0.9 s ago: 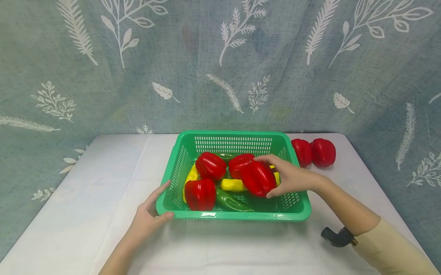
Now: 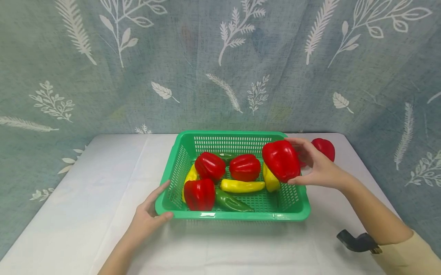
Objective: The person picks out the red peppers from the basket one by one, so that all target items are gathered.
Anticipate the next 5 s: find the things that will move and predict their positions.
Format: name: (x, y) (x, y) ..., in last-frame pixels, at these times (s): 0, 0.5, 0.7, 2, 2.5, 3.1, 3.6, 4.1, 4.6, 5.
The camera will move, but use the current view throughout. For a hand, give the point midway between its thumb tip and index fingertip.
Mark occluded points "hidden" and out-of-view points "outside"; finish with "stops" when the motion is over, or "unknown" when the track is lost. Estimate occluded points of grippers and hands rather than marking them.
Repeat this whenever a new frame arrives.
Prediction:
red bell pepper: (281, 160) (305, 147) (314, 145) (365, 150) (355, 158) (349, 155) (347, 156) stops
right hand: (278, 161) (300, 151) (309, 150) (358, 147) (348, 157) (341, 155) unknown

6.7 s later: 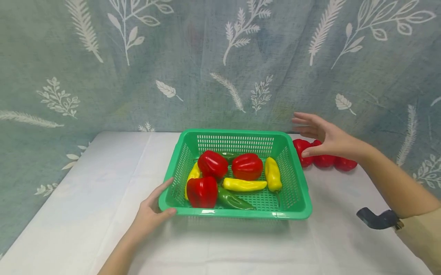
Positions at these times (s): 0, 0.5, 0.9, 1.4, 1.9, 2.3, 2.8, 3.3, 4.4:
right hand: (288, 133) (253, 133) (223, 140) (195, 160) (190, 181) (192, 192) (190, 195) (192, 196) (185, 188)

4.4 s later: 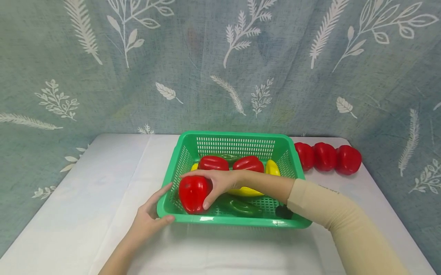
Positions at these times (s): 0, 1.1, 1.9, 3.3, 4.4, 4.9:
red bell pepper: (195, 193) (204, 171) (224, 154) (290, 147) (347, 159) (362, 175)
right hand: (184, 191) (193, 168) (214, 152) (281, 147) (336, 157) (352, 172)

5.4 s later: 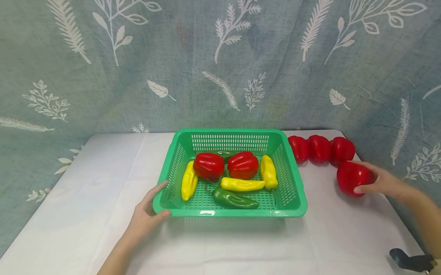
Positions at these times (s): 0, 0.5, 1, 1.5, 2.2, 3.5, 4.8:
red bell pepper: (354, 179) (350, 179) (350, 179) (350, 178) (344, 177) (351, 177) (351, 177)
right hand: (344, 176) (341, 175) (339, 174) (341, 171) (334, 172) (346, 150) (289, 119)

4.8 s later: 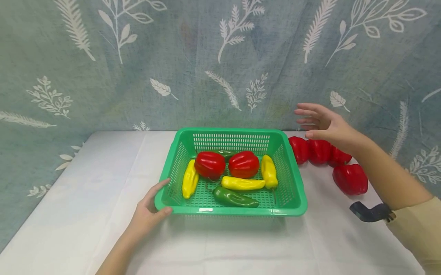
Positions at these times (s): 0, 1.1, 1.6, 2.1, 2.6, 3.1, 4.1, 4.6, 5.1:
red bell pepper: (210, 165) (210, 165) (210, 165) (210, 165) (208, 166) (207, 164) (207, 154) (210, 149) (219, 138)
right hand: (291, 120) (220, 114) (203, 139) (200, 158) (201, 165) (202, 162) (201, 145) (204, 141) (216, 127)

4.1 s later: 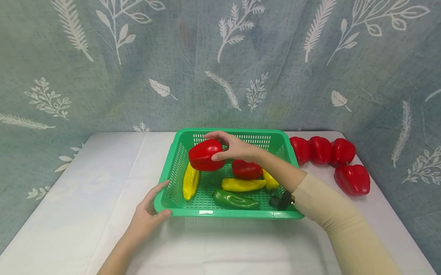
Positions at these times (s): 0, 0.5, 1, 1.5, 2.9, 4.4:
red bell pepper: (207, 155) (209, 150) (219, 139) (224, 128) (282, 126) (329, 181)
right hand: (201, 146) (203, 142) (216, 128) (222, 118) (284, 116) (327, 176)

